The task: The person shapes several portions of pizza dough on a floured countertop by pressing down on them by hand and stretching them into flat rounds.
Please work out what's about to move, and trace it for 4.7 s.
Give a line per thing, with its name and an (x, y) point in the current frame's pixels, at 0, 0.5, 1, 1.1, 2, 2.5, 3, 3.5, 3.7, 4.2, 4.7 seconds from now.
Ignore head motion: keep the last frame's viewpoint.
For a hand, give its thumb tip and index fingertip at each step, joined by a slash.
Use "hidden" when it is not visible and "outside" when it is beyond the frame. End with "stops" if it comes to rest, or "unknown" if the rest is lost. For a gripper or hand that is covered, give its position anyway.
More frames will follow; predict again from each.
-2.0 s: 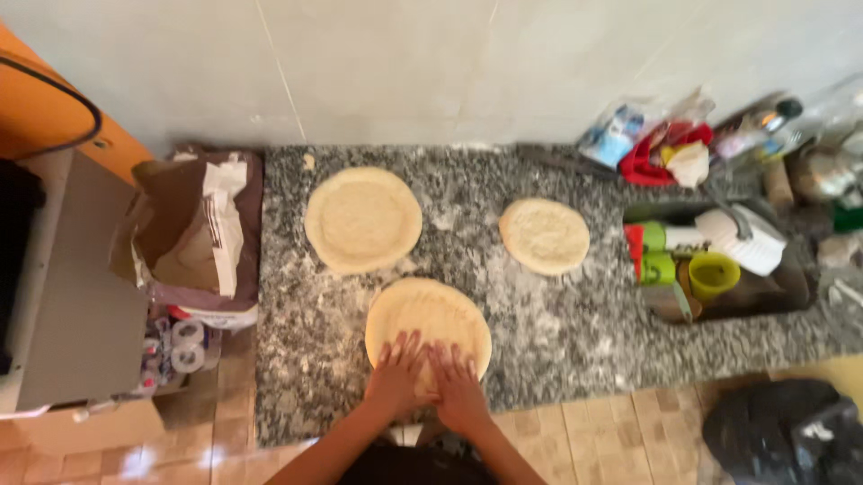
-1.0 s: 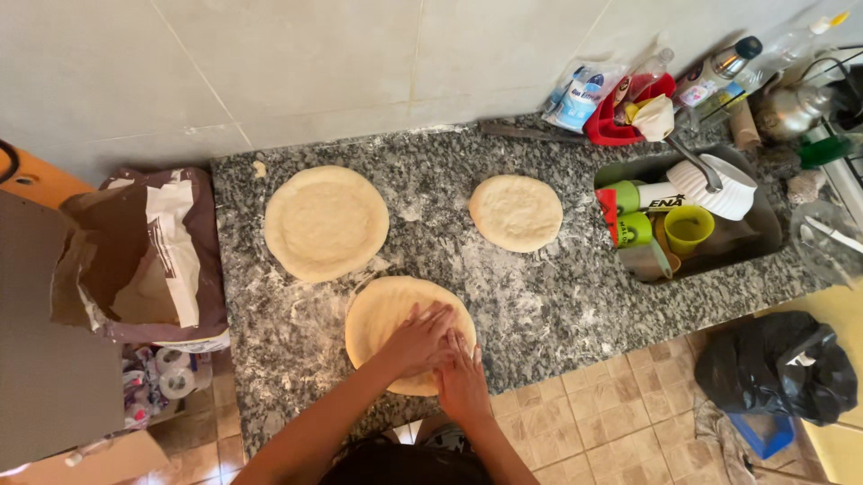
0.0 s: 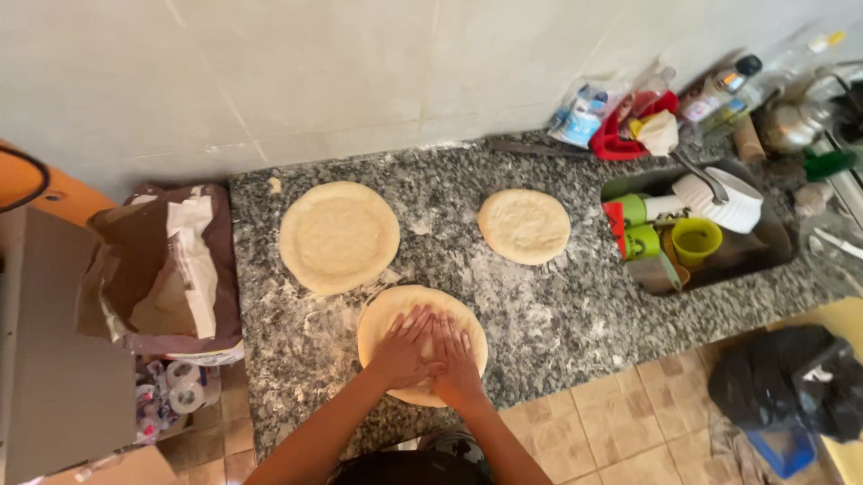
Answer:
large pizza dough round: (422, 345) (420, 345) (419, 342) (421, 338) (421, 346) (423, 347) (415, 356) (409, 358) (409, 358) (400, 349) (395, 340)
left hand: (442, 360)/(437, 318) (440, 366)/(430, 314) (427, 347)/(428, 308) (439, 375)/(426, 324) (430, 401)/(414, 365) (387, 326)/(360, 318) (381, 376)/(358, 375) (379, 348)/(354, 349) (387, 338)/(362, 334) (408, 350)/(386, 320) (403, 335)/(389, 306)
right hand: (433, 365)/(435, 324) (427, 362)/(429, 310) (428, 357)/(430, 310) (424, 363)/(428, 321) (437, 380)/(435, 353) (464, 343)/(475, 348) (448, 323)/(461, 319) (438, 330)/(457, 315) (424, 321)/(439, 303) (412, 347)/(411, 310) (402, 330)/(387, 303)

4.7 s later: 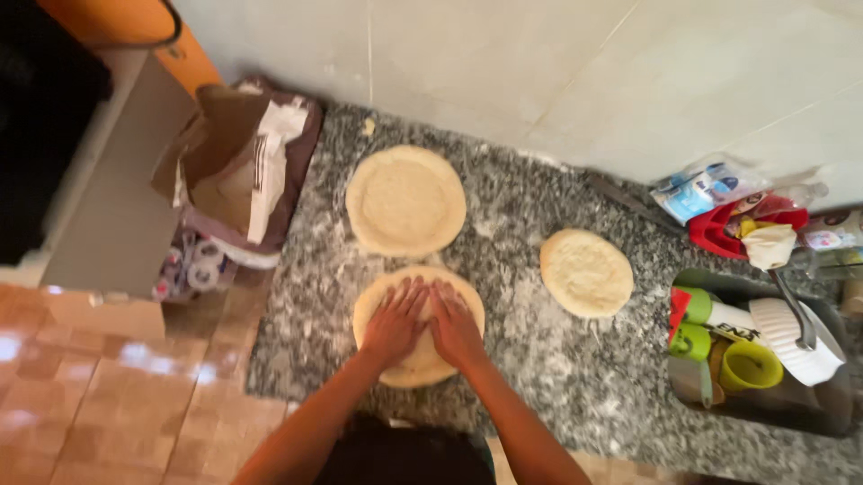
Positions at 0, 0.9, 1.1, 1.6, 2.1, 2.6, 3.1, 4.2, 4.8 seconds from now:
left hand: (427, 325)/(427, 291) (426, 335)/(410, 291) (431, 333)/(414, 294) (440, 420)/(437, 348) (444, 436)/(458, 371) (437, 424)/(468, 356) (452, 385)/(476, 333) (443, 284)/(435, 265) (411, 289)/(397, 269)
right hand: (429, 320)/(427, 288) (422, 328)/(410, 291) (428, 328)/(416, 291) (433, 330)/(433, 302) (449, 343)/(457, 315) (476, 365)/(480, 334) (455, 369)/(466, 333) (432, 318)/(448, 285) (421, 306)/(437, 280)

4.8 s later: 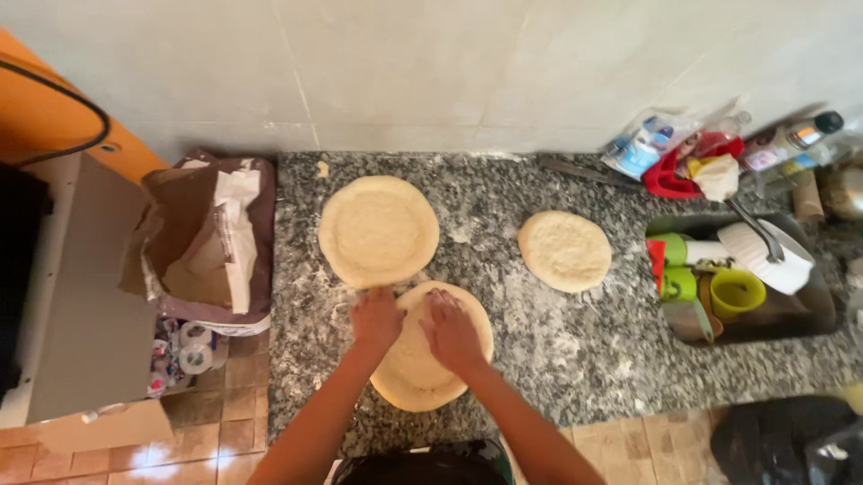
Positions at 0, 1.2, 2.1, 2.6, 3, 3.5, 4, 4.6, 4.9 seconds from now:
large pizza dough round: (429, 345) (462, 359) (461, 359) (457, 360) (458, 362) (461, 359) (436, 377) stops
left hand: (406, 312)/(388, 296) (424, 346)/(401, 330) (421, 332)/(411, 334) (391, 347)/(395, 335) (421, 322)/(423, 299) (443, 318)/(434, 304) (393, 356)/(382, 353) (379, 359)/(371, 359) (374, 344)/(377, 330)
right hand: (421, 325)/(429, 297) (452, 362)/(478, 323) (421, 368)/(424, 328) (407, 373)/(418, 335) (436, 346)/(451, 317) (427, 350)/(443, 319) (399, 387)/(398, 347) (393, 398)/(385, 364) (388, 387)/(381, 360)

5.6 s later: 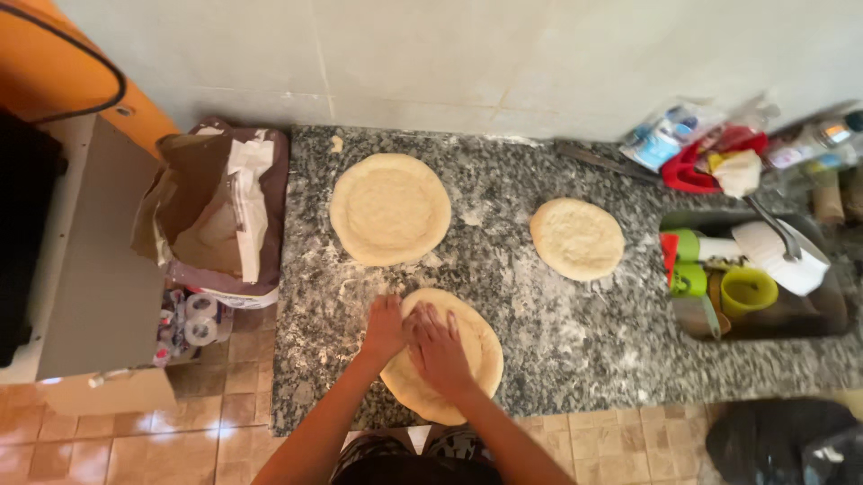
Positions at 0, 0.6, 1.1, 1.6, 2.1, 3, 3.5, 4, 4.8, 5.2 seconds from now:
large pizza dough round: (441, 356) (433, 362) (430, 356) (430, 364) (431, 364) (433, 365) (437, 355) (458, 348) (464, 360) (459, 351)
left hand: (412, 318)/(400, 309) (385, 352)/(371, 333) (385, 330)/(388, 305) (393, 324)/(393, 297) (395, 321)/(401, 296) (400, 309)/(408, 291) (415, 308)/(408, 297) (412, 341)/(402, 350) (412, 330)/(407, 315) (412, 308)/(407, 295)
right hand: (409, 344)/(411, 314) (400, 366)/(397, 326) (389, 371)/(382, 338) (403, 369)/(399, 331) (405, 362)/(401, 327) (409, 356)/(403, 321) (416, 361)/(422, 321) (425, 355)/(427, 318) (433, 356)/(443, 321) (412, 349)/(415, 313)

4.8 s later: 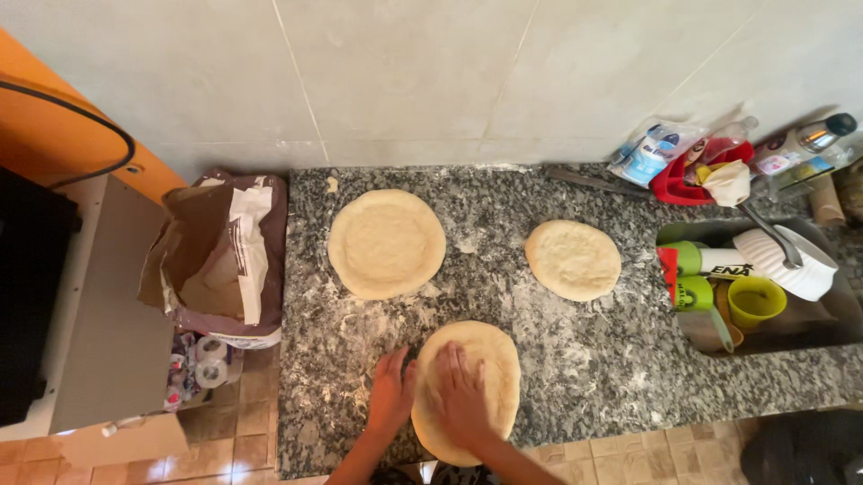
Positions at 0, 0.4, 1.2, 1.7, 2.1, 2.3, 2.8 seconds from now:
large pizza dough round: (467, 392) (461, 383) (462, 370) stops
left hand: (412, 364)/(407, 349) (412, 342)/(406, 329) (408, 357)/(400, 332) (415, 355)/(410, 327) (434, 371)/(415, 334) (423, 345)/(416, 321) (425, 317)/(431, 316)
right hand: (435, 389)/(442, 354) (413, 384)/(413, 347) (424, 366)/(422, 337) (417, 381)/(409, 352) (417, 397)/(413, 360) (433, 382)/(432, 345) (436, 375)/(441, 336)

